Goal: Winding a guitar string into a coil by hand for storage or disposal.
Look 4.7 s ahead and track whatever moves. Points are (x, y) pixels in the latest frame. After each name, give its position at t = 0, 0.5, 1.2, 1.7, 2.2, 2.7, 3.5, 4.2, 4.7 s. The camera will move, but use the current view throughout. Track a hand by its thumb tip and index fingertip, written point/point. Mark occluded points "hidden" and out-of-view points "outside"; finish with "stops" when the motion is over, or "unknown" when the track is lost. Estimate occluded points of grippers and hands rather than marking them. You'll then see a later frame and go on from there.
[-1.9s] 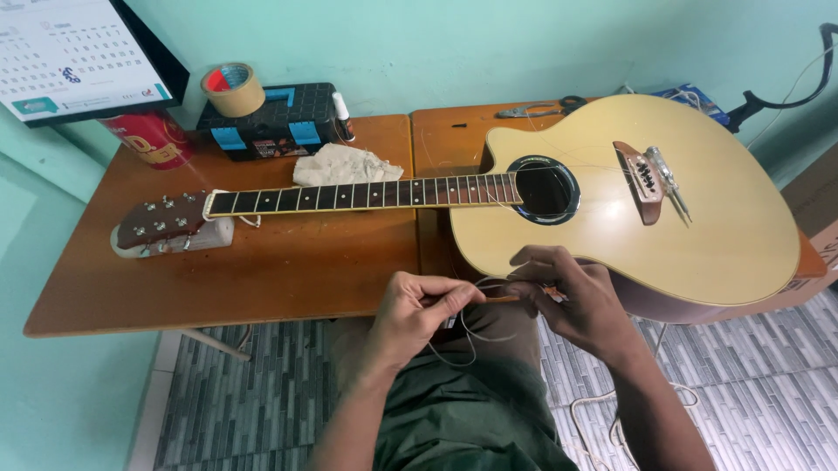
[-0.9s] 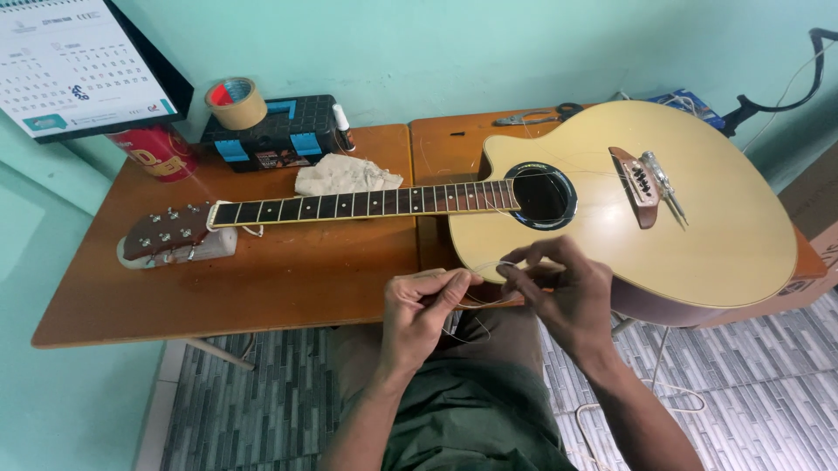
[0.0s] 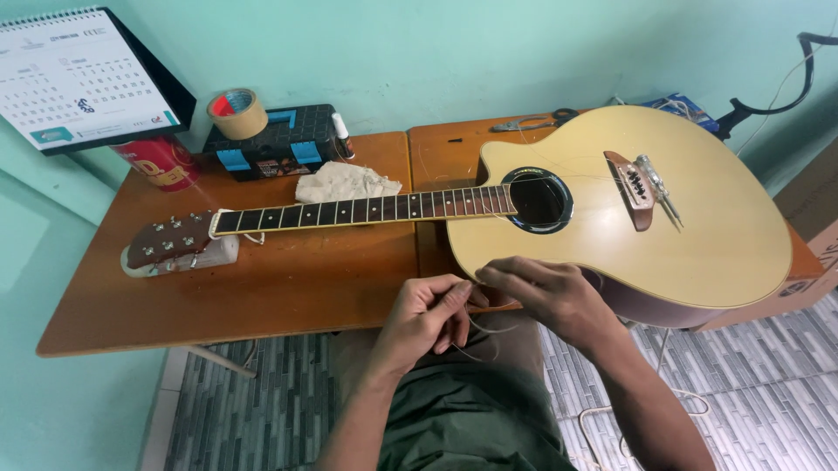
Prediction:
thin metal guitar string: (482, 321) (482, 321) (493, 303) (491, 327) (487, 328) (478, 291) (480, 283) (477, 286) (471, 282)
left hand: (472, 283)/(487, 306) (470, 287)/(483, 313) (461, 282)/(475, 303) (479, 303)/(494, 320) (482, 293)/(496, 310) (446, 269)/(468, 280) (456, 277)/(472, 272) (437, 270)/(457, 283) (428, 266)/(448, 277)
right hand: (494, 283)/(473, 276) (518, 269)/(502, 276) (526, 266)/(513, 267) (502, 264)/(491, 273) (500, 267)/(491, 267) (518, 283)/(503, 280) (504, 271)/(492, 268) (513, 275)/(510, 267) (536, 255)/(519, 264)

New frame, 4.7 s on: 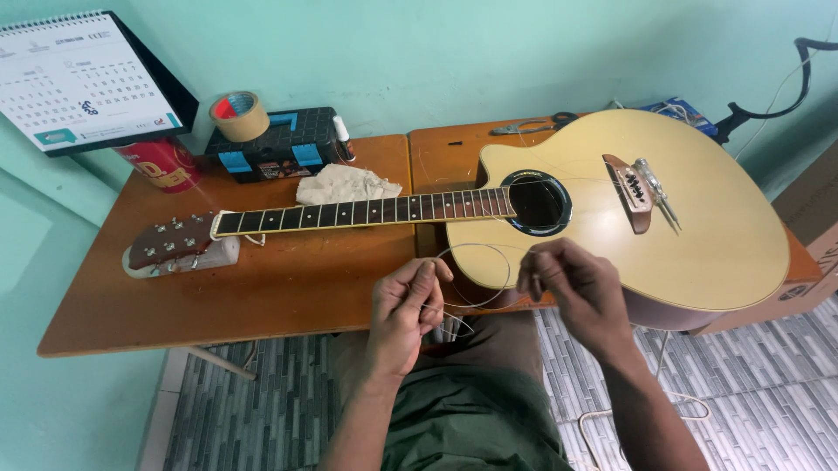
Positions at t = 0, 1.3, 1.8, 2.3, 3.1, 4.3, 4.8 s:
thin metal guitar string: (471, 283) (473, 291) (484, 313) (478, 306) (486, 301) (486, 320) (494, 315)
left hand: (429, 266)/(449, 278) (447, 283)/(458, 286) (474, 293)/(491, 299) (461, 278)/(473, 303) (455, 281)/(469, 313) (471, 284)/(488, 294) (473, 287)/(491, 303)
right hand: (536, 256)/(519, 265) (506, 280)/(513, 274) (508, 276)/(502, 268) (532, 295)/(507, 276) (527, 274)/(528, 273) (491, 294)/(493, 282) (505, 282)/(486, 284)

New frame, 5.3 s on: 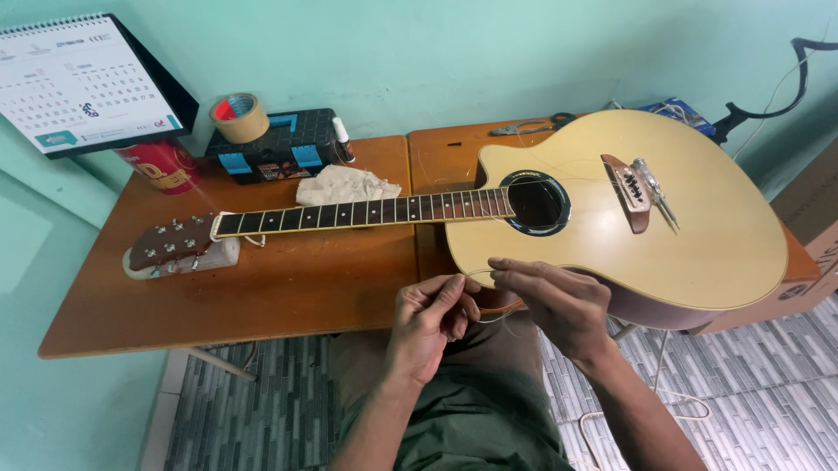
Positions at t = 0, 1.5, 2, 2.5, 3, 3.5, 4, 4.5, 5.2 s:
thin metal guitar string: (495, 298) (489, 323) (486, 326) (491, 330) (468, 343) (462, 347) (459, 350) (486, 307) (489, 314)
left hand: (462, 276)/(480, 286) (485, 305)/(489, 308) (476, 311)/(479, 315) (482, 306)/(489, 309) (473, 312)/(479, 322) (467, 311)/(473, 316) (470, 319)/(475, 324) (464, 291)/(473, 290) (465, 290)/(469, 280)
right hand: (510, 276)/(487, 278) (498, 304)/(491, 305) (509, 311)/(506, 316) (499, 306)/(498, 298) (510, 300)/(502, 317) (507, 302)/(490, 309) (504, 306)/(487, 322) (495, 296)/(492, 287) (498, 293)/(491, 263)

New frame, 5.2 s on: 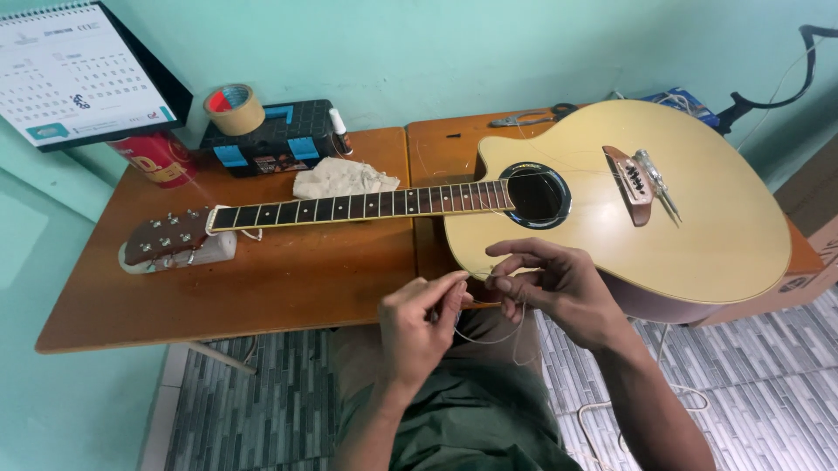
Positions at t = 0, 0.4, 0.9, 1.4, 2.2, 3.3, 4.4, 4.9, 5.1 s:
thin metal guitar string: (488, 309) (487, 278) (467, 265) (476, 280) (475, 309) (479, 324) (486, 307) (479, 315) (472, 314)
left hand: (464, 284)/(467, 274) (446, 284)/(453, 269) (465, 300)/(462, 283) (432, 280)/(428, 263) (465, 306)/(466, 294) (460, 324)/(469, 311) (455, 307)/(461, 291) (449, 301)/(457, 291) (443, 300)/(450, 290)
right hand: (497, 287)/(489, 257) (553, 235)/(495, 250) (510, 278)/(513, 242) (505, 288)/(495, 266) (494, 282)/(485, 276) (516, 278)/(504, 278) (495, 282)/(519, 251) (521, 297)/(521, 297) (526, 294)/(522, 286)

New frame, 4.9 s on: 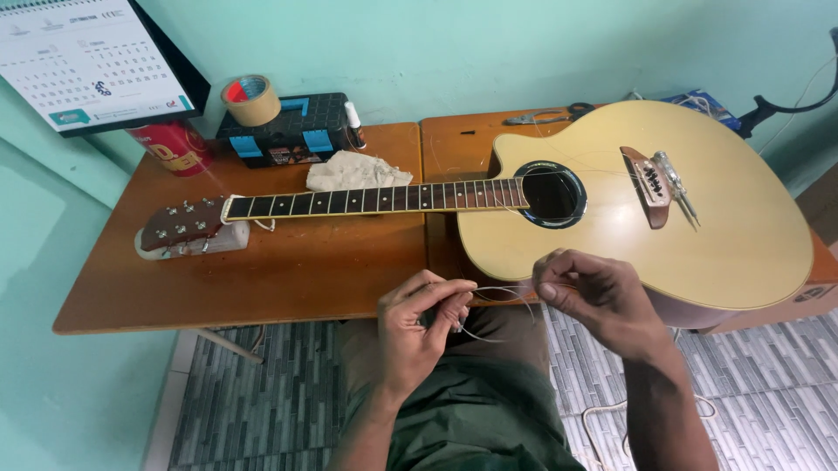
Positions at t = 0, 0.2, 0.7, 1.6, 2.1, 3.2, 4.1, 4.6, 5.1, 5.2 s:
thin metal guitar string: (498, 311) (491, 310) (512, 346) (503, 337) (487, 311) (502, 342) (502, 346) (499, 338) (504, 344) (508, 352)
left hand: (468, 296)/(476, 286) (462, 295)/(470, 285) (484, 311)/(494, 312) (487, 321)/(489, 313) (474, 303)/(484, 298) (493, 322)/(507, 316) (496, 320)/(503, 312) (489, 309)/(495, 304) (494, 312)/(503, 302) (494, 310)/(502, 299)
right hand: (541, 295)/(541, 294) (545, 292)/(541, 284) (522, 296)/(518, 298) (503, 315)/(493, 310) (502, 317)/(487, 305) (511, 312)/(498, 313) (521, 315)/(501, 310) (517, 310)/(507, 299) stops

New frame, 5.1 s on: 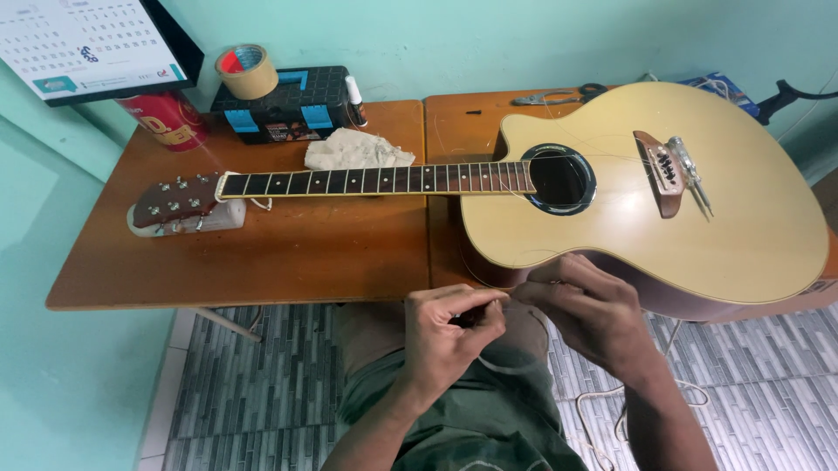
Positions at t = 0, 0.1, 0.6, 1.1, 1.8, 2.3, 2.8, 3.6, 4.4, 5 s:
thin metal guitar string: (508, 335) (512, 344) (517, 339) (510, 313) (508, 316) (505, 294) (503, 305) (505, 312) (509, 309) (513, 310)
left hand: (498, 302)/(509, 292) (499, 300)/(508, 289) (508, 329)/(526, 332) (501, 307)/(513, 300) (494, 301)/(510, 294) (485, 287)/(499, 274) (486, 287)/(494, 271) (491, 286)/(494, 273) (495, 282)/(491, 272) (499, 288)/(499, 274)
right hand: (525, 298)/(517, 293) (522, 302)/(513, 294) (544, 299)/(524, 318) (523, 292)/(515, 297) (521, 283)/(517, 284) (512, 290)/(517, 281) (517, 290)/(519, 284) (527, 280)/(521, 279) (517, 288)/(522, 289) (524, 285)/(527, 276)

